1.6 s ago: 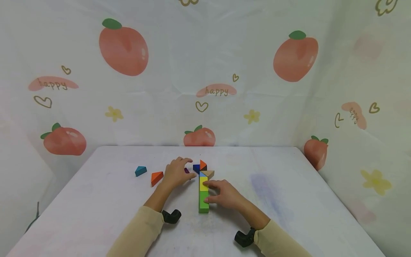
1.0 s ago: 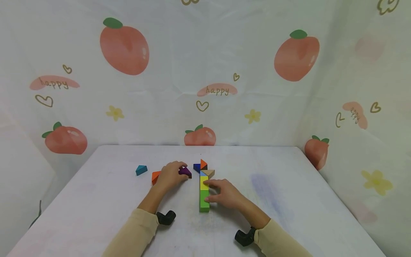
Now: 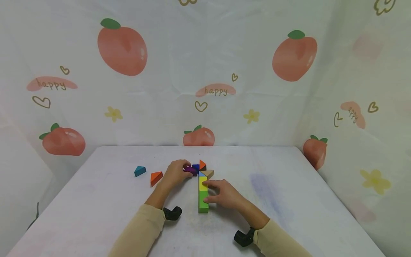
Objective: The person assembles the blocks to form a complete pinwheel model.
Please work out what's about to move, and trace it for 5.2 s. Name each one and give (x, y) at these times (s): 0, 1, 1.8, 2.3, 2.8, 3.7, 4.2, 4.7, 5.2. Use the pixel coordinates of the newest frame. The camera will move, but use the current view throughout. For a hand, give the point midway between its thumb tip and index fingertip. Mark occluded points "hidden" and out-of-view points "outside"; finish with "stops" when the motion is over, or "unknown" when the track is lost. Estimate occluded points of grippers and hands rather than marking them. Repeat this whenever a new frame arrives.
left hand: (190, 171) (191, 170) (191, 170) (190, 167) (186, 164) (170, 157) (155, 158) (142, 163) (137, 169)

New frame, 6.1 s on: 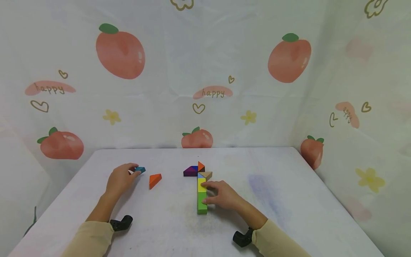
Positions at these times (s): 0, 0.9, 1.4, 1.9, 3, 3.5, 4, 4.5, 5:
teal triangular block: (139, 170) (157, 167) (171, 170) (181, 172) (190, 178) (192, 178) (193, 176) stops
left hand: (135, 171) (152, 167) (167, 171) (179, 172) (187, 178) (188, 179) stops

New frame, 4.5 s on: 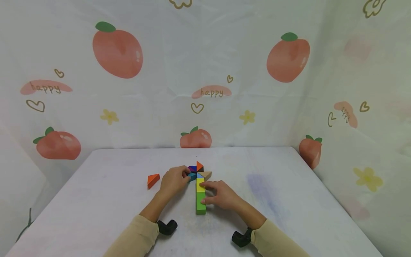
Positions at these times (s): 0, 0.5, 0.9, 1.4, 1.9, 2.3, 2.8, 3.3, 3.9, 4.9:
orange triangular block: (153, 180) (153, 180) (153, 180) (153, 180) (153, 180) (153, 180) (153, 180) (153, 180) (154, 179) (167, 177)
left hand: (188, 177) (188, 176) (189, 177) (189, 176) (184, 172) (172, 170) (160, 176) (153, 182) (150, 184) (164, 181)

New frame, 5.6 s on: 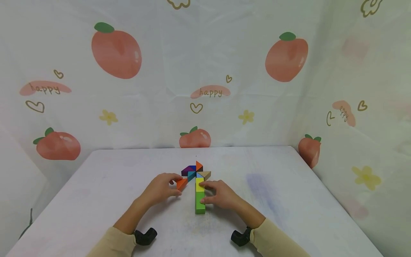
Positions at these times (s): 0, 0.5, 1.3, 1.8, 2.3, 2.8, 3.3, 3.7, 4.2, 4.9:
orange triangular block: (182, 183) (186, 185) (188, 186) (191, 184) (192, 183) (193, 181) stops
left hand: (180, 188) (185, 191) (187, 190) (190, 188) (193, 186) (192, 184) (192, 183) stops
right hand: (197, 194) (197, 194) (197, 194) (197, 194) (197, 194) (198, 194) (198, 194) (198, 194) (199, 190) (204, 177)

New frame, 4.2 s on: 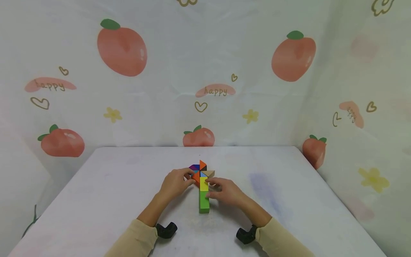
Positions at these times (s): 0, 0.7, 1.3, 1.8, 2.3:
right hand: (203, 190) (209, 177) stops

